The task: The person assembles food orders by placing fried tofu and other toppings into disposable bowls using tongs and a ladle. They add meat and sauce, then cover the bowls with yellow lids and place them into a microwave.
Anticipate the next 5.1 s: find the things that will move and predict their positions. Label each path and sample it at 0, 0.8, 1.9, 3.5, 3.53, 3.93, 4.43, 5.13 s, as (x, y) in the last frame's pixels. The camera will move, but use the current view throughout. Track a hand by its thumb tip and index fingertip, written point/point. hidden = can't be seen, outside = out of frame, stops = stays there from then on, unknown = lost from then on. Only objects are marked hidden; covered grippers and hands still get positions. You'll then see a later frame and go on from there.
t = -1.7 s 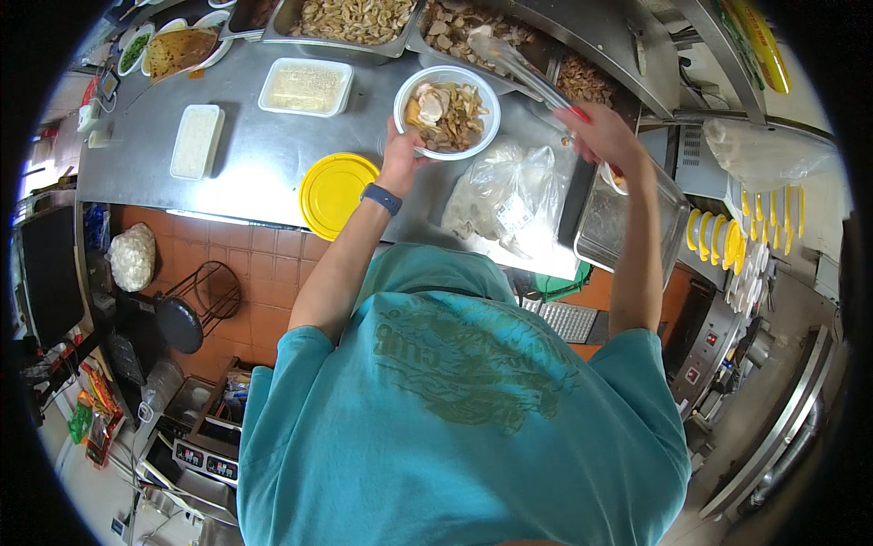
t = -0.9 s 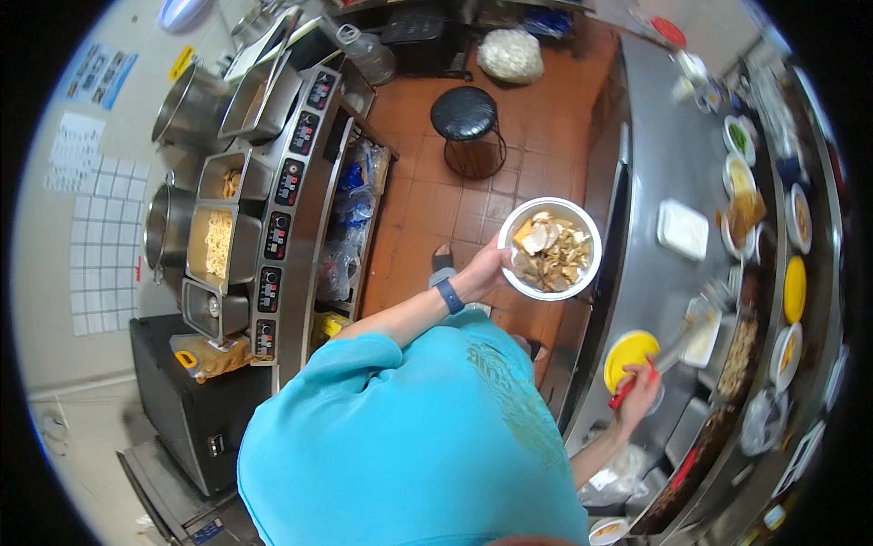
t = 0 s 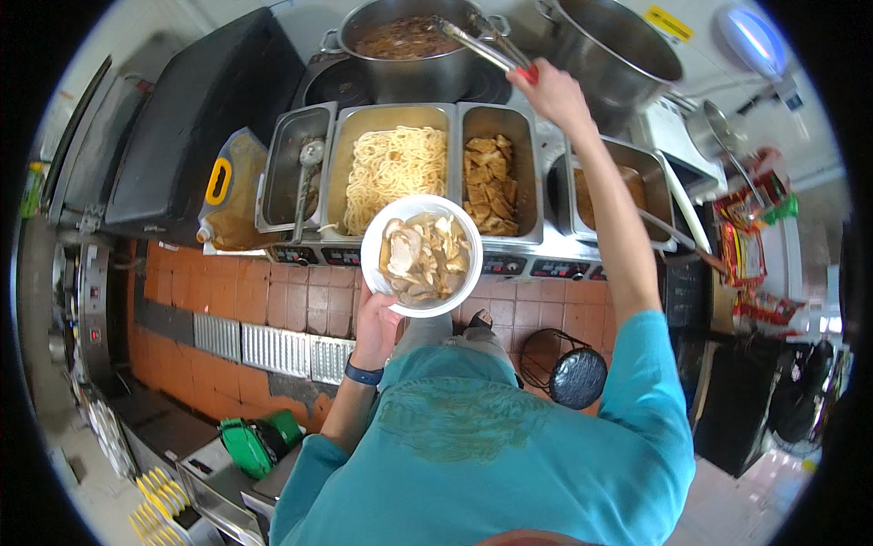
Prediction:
white disposable bowl of food: (421, 255) (401, 148) (421, 110) (422, 114) (423, 115) (425, 126) (423, 131) (422, 141)
metal tongs with red handles: (491, 48) (453, 19) (443, 111) (472, 58) (474, 64) (477, 109) (464, 95) (473, 90)
left hand: (391, 295)/(384, 257) (383, 181)/(373, 163) (419, 133)/(393, 122) (407, 134)/(398, 123) (408, 135)/(398, 123) (409, 149)/(400, 132) (406, 157)/(397, 137) (402, 168)/(390, 145)
right hand: (509, 74)/(536, 75) (466, 24)/(485, 30) (475, 114)/(501, 123) (516, 66)/(532, 75) (514, 72)/(532, 80) (513, 113)/(532, 99) (499, 104)/(518, 105) (520, 105)/(537, 112)

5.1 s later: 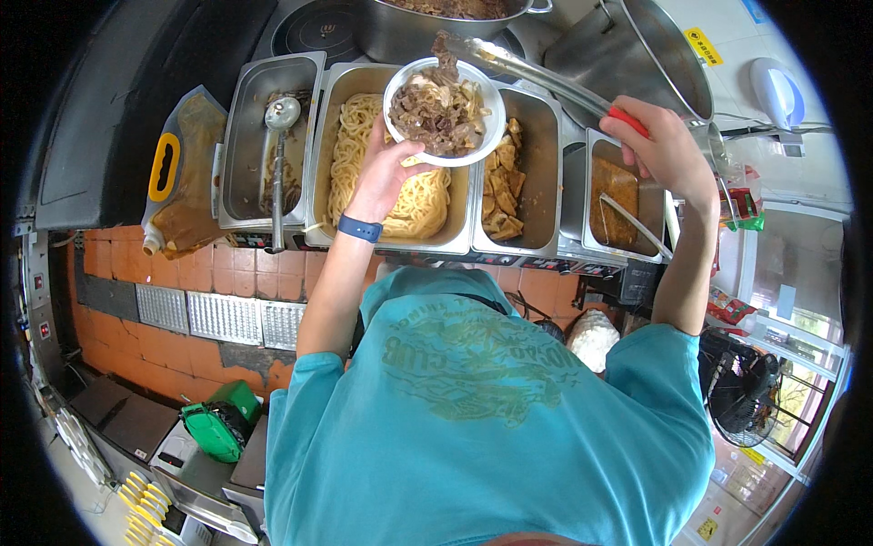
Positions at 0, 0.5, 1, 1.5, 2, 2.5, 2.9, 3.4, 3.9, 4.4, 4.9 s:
white disposable bowl of food: (443, 112) (444, 114) (440, 114) (440, 114) (443, 113) (434, 108) (435, 123) (436, 126) (427, 119) (432, 124) (434, 126)
metal tongs with red handles: (546, 79) (538, 130) (541, 139) (562, 125) (521, 158) (574, 81) (530, 138) (519, 173) (545, 146) (536, 151) (557, 136)
left hand: (418, 145)/(397, 107) (425, 149)/(397, 108) (418, 150)/(390, 110) (417, 149)/(395, 113) (426, 150)/(397, 112) (415, 145)/(391, 108) (417, 160)/(388, 120) (415, 163)/(387, 121) (406, 159)/(383, 120) (410, 165)/(387, 124) (411, 168)/(394, 127)
right hand: (604, 122)/(611, 131) (595, 163)/(610, 148) (599, 165)/(612, 155) (618, 165)/(627, 162) (582, 188)/(597, 175) (613, 125)/(620, 139) (589, 169)/(596, 161) (575, 196)/(589, 181) (613, 189)/(626, 186) (590, 192)/(605, 176) (614, 188)/(625, 178)

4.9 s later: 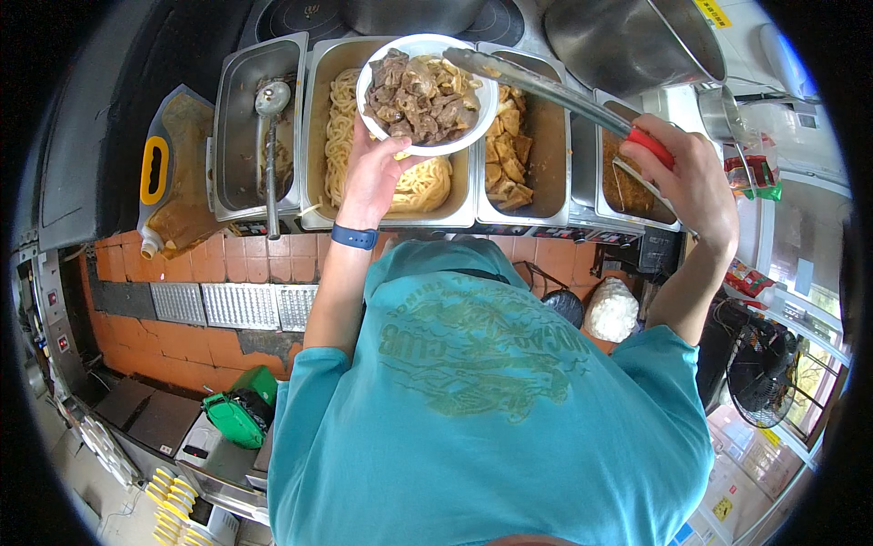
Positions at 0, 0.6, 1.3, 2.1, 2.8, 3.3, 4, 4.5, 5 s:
white disposable bowl of food: (427, 94) (430, 91) (392, 110) (420, 128) (424, 124) (410, 117) (410, 122) (393, 129) (392, 128)
metal tongs with red handles: (559, 96) (574, 108) (563, 121) (525, 153) (525, 163) (517, 171) (511, 133) (560, 131) (536, 141)
left hand: (405, 140)/(385, 100) (407, 136)/(387, 97) (372, 160)/(350, 125) (392, 172)/(378, 136) (398, 173)/(376, 130) (388, 169)/(369, 130) (392, 173)/(368, 136) (377, 181)/(353, 144) (374, 181)/(348, 144)
right hand: (626, 150)/(638, 140) (649, 145)/(654, 129) (588, 163)/(599, 165) (536, 183)/(544, 197) (565, 228)/(577, 224) (576, 238)/(588, 223) (551, 193)/(564, 185) (581, 180)/(591, 182) (554, 174)/(558, 184)

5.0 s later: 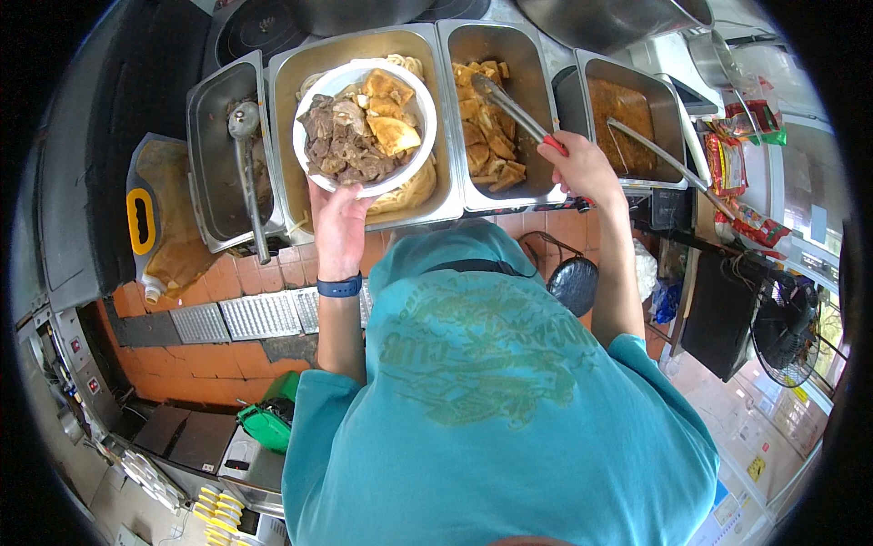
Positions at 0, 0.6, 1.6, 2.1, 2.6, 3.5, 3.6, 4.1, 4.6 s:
white disposable bowl of food: (364, 128) (383, 127) (324, 188) (357, 158) (361, 145) (383, 139) (373, 140) (520, 190) (598, 228)
metal tongs with red handles: (520, 115) (548, 109) (434, 112) (485, 101) (540, 135) (566, 137) (544, 145) (528, 150) (515, 154)
left hand: (355, 187)/(324, 153) (365, 185)/(336, 148) (325, 254)/(291, 221) (343, 224)/(311, 186) (346, 207)/(321, 170) (365, 199)/(340, 162) (357, 204)/(331, 169) (480, 273)/(452, 207) (581, 265)/(565, 224)
right hand: (544, 147)/(551, 157) (594, 182)/(594, 191) (485, 96)/(484, 85) (573, 116)/(586, 116) (580, 155)/(594, 150) (611, 203)/(614, 186) (582, 198)/(591, 179) (700, 174)/(704, 168) (700, 222)/(694, 219)

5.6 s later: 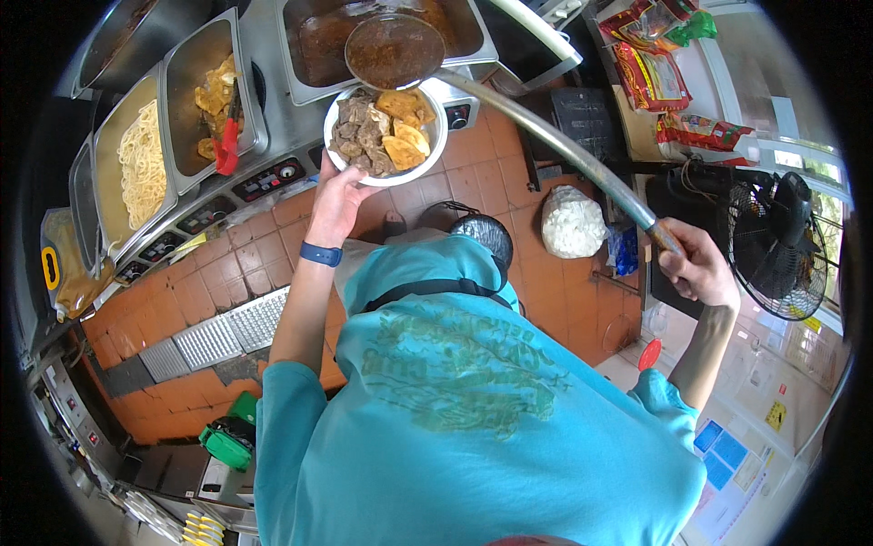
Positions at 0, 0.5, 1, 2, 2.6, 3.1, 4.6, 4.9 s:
white disposable bowl of food: (386, 131) (385, 138) (387, 139) (386, 140) (319, 258) (285, 422) (390, 510) (386, 515)
long metal ladle with wooden grip: (532, 124) (535, 163) (546, 145) (514, 88) (478, 46) (415, 59) hidden hidden
left hand: (361, 172)/(345, 135) (358, 177)/(344, 140) (363, 179)/(347, 141) (363, 183)/(346, 144) (325, 312)/(290, 279) (316, 439)/(282, 428) (397, 509)/(409, 503) (392, 513)/(401, 507)
right hand: (662, 256)/(650, 243) (652, 291)/(648, 270) (656, 280)/(654, 253) (633, 196)/(619, 191) (585, 101)/(579, 89) (362, 7)/outside (347, 538)/(342, 539) (344, 540)/(339, 539)

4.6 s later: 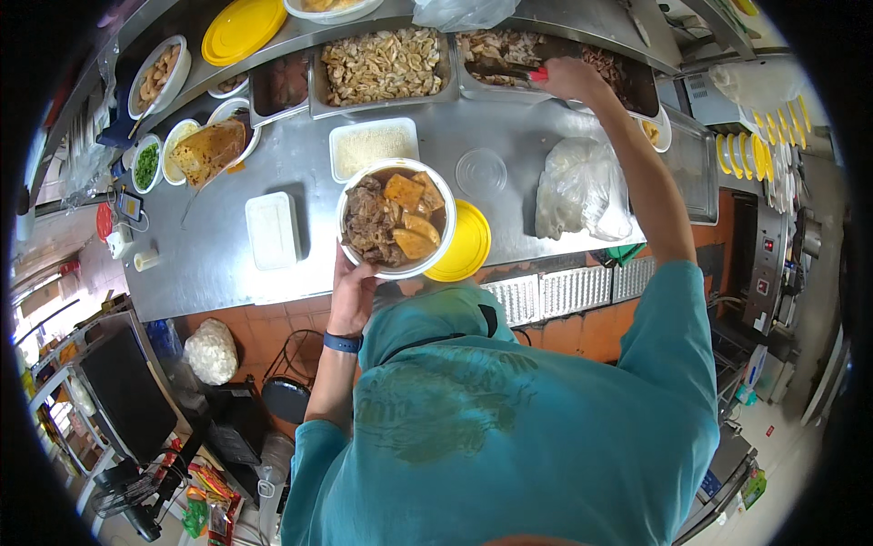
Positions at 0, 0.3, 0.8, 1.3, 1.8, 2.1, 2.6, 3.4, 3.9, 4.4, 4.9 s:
white disposable bowl of food: (396, 218) (411, 197) (422, 182) (435, 175) (436, 182) (434, 182) (435, 169) (426, 173) stops
metal tongs with red handles: (511, 70) (526, 73) (564, 84) (568, 184) (624, 92) (630, 100) (643, 146) (486, 210) (637, 120) (628, 96) (659, 138)
left hand: (373, 270)/(353, 229) (387, 242)/(375, 207) (399, 222)/(383, 187) (408, 216)/(393, 179) (409, 224)/(395, 188) (408, 223)/(395, 188) (410, 211)/(393, 171) (404, 216)/(389, 178) (397, 214)/(383, 177) (393, 224)/(377, 186) (397, 217)/(380, 182)
right hand: (544, 82)/(557, 74) (552, 86)/(562, 78) (585, 103)/(589, 97) (602, 218)/(607, 193) (637, 101)/(647, 116) (637, 103)/(647, 118) (659, 174)/(651, 177) (564, 230)/(573, 204) (641, 152)/(648, 153) (644, 102)/(648, 100) (663, 150)/(659, 152)

